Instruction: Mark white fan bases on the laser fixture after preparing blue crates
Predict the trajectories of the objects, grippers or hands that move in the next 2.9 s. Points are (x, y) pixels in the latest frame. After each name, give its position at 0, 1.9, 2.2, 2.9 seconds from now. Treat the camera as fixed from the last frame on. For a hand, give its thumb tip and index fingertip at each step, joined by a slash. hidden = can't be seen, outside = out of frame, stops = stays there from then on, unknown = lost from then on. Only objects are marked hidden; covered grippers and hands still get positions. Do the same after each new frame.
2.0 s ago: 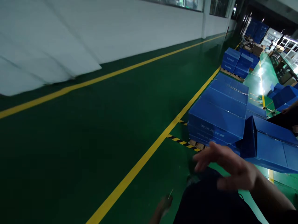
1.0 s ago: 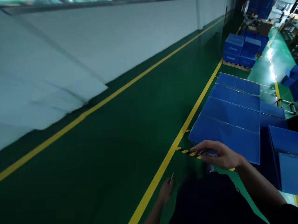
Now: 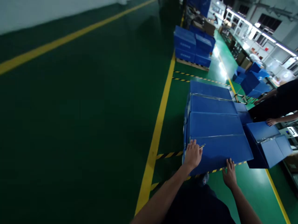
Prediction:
right hand: (224, 167)/(227, 160) (235, 168)/(240, 159) (234, 173)/(239, 158) (235, 172)/(240, 158)

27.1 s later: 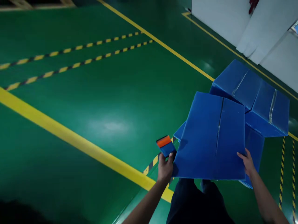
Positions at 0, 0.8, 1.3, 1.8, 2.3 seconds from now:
blue and orange tape dispenser: hidden (216, 205) outside outside (226, 177)
blue corrugated plastic crate: (212, 137) (222, 144) (217, 139) stops
right hand: (238, 152)/(244, 148) (280, 186)/(272, 179) outside outside (221, 126)/(220, 128)

